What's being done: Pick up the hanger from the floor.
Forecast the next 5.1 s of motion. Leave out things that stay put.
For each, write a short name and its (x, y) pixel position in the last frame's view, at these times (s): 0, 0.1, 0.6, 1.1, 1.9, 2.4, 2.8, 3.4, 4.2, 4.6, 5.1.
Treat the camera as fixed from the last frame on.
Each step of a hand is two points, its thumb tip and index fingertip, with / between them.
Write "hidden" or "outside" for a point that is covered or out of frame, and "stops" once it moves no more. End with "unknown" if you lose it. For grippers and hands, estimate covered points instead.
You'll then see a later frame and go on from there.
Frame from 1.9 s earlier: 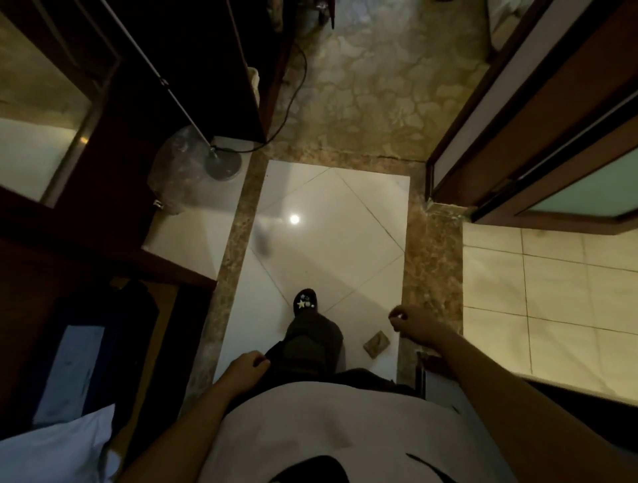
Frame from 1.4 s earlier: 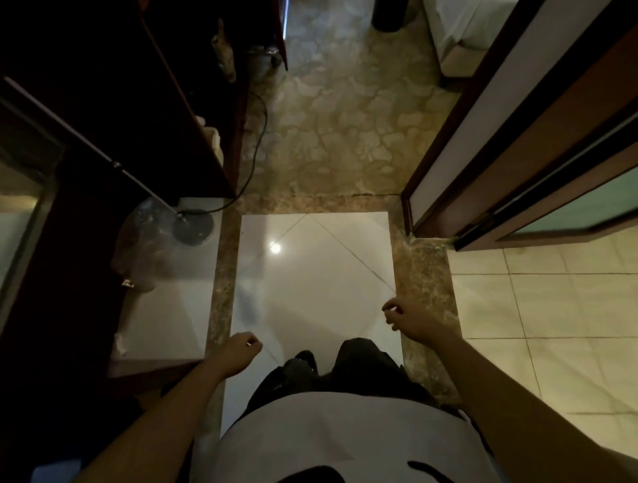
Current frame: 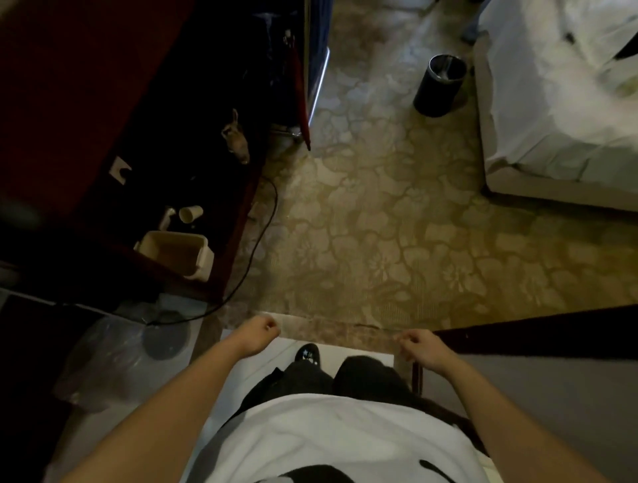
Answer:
left hand: (278, 329)/(276, 339) (290, 290)/(289, 297) (301, 240)/(305, 247) (296, 180)/(302, 185) outside outside outside outside outside outside outside
right hand: (403, 340)/(398, 347) (405, 318)/(401, 328) (389, 185)/(390, 197) (360, 129)/(358, 138) outside outside outside outside outside outside outside

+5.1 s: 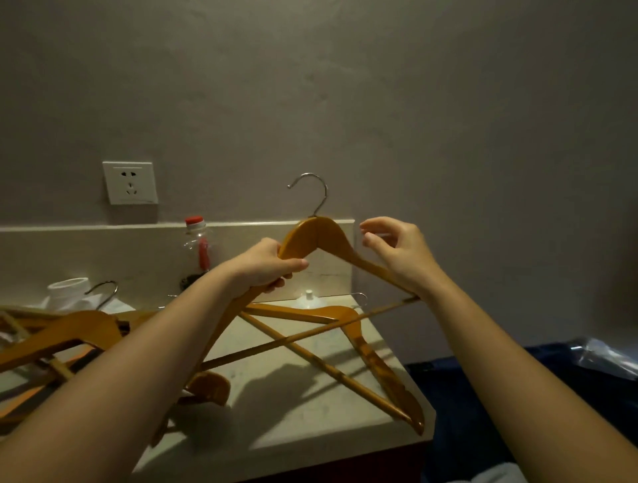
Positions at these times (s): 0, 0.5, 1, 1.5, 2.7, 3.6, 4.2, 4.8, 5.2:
wide-shouldered wooden hanger: (314, 235) (273, 236) (265, 231) (243, 232) hidden hidden hidden hidden hidden
slim notched wooden hanger: (344, 318) (343, 316) (359, 291) (390, 275) outside outside outside hidden hidden
left hand: (310, 260)/(300, 270) (277, 259)/(273, 271) (269, 256)/(265, 271) (253, 263)/(250, 281) unknown
right hand: (364, 232)/(357, 223) (339, 324)/(348, 312) (360, 309)/(368, 290) (386, 286)/(376, 299) outside outside outside unknown

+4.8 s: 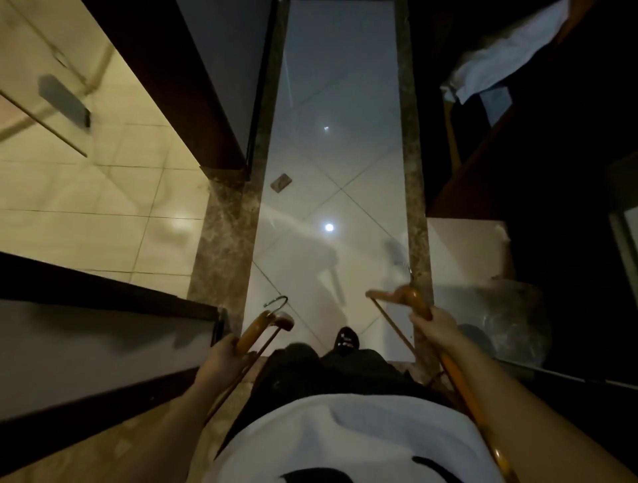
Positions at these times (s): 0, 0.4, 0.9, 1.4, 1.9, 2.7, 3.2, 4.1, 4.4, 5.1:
wide-shouldered wooden hanger: (260, 324) (258, 238) (293, 100) (310, 61) (342, 7) outside outside outside outside outside
slim notched wooden hanger: (410, 297) (397, 173) (411, 187) (419, 71) (439, 10) outside outside outside outside outside
left hand: (256, 353)/(251, 352) (254, 266)/(245, 265) (283, 125)/(277, 124) (300, 82)/(293, 83) (333, 29)/(327, 29) outside outside outside outside outside
right hand: (410, 313)/(407, 320) (396, 189)/(395, 193) (409, 201)/(407, 212) (416, 81)/(419, 92) (437, 22)/(434, 27) outside outside outside outside outside

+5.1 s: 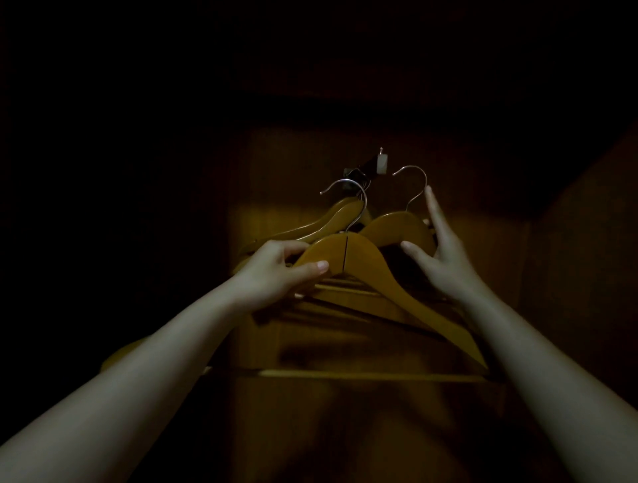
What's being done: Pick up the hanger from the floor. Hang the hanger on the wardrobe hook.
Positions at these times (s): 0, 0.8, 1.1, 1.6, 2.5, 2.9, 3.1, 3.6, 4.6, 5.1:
wide-shouldered wooden hanger: (345, 255) (335, 231) (340, 241) (386, 244) (368, 208) (364, 215) (364, 215) (364, 216) hidden hidden
slim notched wooden hanger: (401, 229) (379, 211) (380, 213) (373, 212) hidden hidden hidden hidden hidden hidden
left hand: (327, 260)/(330, 257) (320, 238)/(322, 242) (326, 249)/(324, 246) (368, 250)/(369, 245) (346, 230)/(336, 204) (340, 236)/(332, 214) (341, 236)/(327, 210) (349, 288)/(348, 252) outside unknown
right hand: (394, 239)/(427, 182) (363, 223)/(368, 204) (370, 224)/(374, 198) (390, 271)/(395, 207) (375, 227)/(379, 173) (369, 232)/(381, 183) (368, 231)/(381, 186) (372, 276)/(372, 240) outside unknown

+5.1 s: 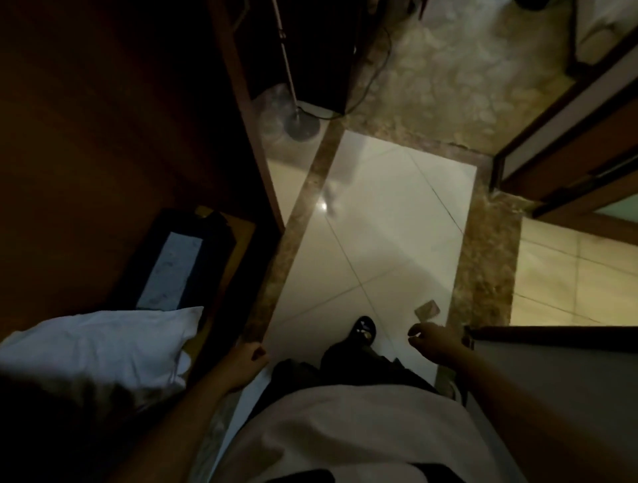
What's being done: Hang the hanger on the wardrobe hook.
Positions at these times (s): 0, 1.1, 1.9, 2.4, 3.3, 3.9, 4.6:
left hand: (266, 356)/(262, 362) (367, 199)/(364, 205) (449, 54)/(444, 62) (451, 53)/(444, 62) outside outside outside
right hand: (408, 338)/(409, 337) (482, 162)/(474, 169) (552, 113)/(545, 125) (558, 13)/(548, 22) outside outside outside

